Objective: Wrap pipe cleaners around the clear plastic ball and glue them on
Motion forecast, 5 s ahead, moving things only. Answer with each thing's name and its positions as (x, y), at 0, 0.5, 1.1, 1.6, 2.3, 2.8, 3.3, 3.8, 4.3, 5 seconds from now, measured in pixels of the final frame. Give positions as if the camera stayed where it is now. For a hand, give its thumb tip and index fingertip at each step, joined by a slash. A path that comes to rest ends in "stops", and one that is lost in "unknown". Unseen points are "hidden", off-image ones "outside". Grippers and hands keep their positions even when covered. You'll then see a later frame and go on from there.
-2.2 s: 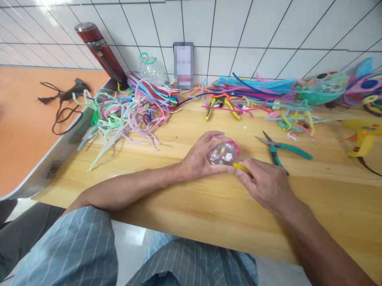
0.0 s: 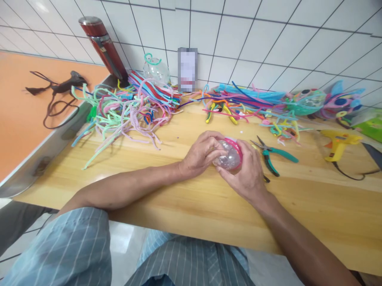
clear plastic ball with pink pipe cleaner band: (229, 155) (235, 152) (237, 151) (228, 154) (228, 145) (228, 145) (224, 151) (223, 148) (224, 144) (223, 143)
left hand: (227, 153)/(221, 151) (229, 158)/(225, 155) (230, 157)/(219, 154) (228, 168)/(225, 145) (223, 156)/(221, 128) (224, 162)/(222, 130) (217, 146)/(219, 137) (225, 162)/(223, 129) (223, 160)/(222, 129) (226, 158)/(221, 128)
right hand: (219, 164)/(237, 140) (224, 163)/(243, 140) (227, 165)/(252, 140) (224, 168)/(240, 140) (229, 161)/(240, 136) (237, 155)/(240, 138) (231, 161)/(235, 142) (226, 163)/(236, 139) (226, 161)/(236, 138) (231, 170)/(228, 171)

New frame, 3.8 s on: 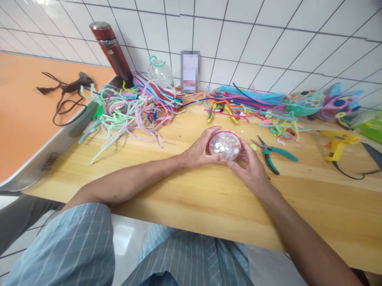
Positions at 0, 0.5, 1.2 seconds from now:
right hand: (227, 161)/(236, 138) (227, 159)/(236, 138) (232, 168)/(229, 169)

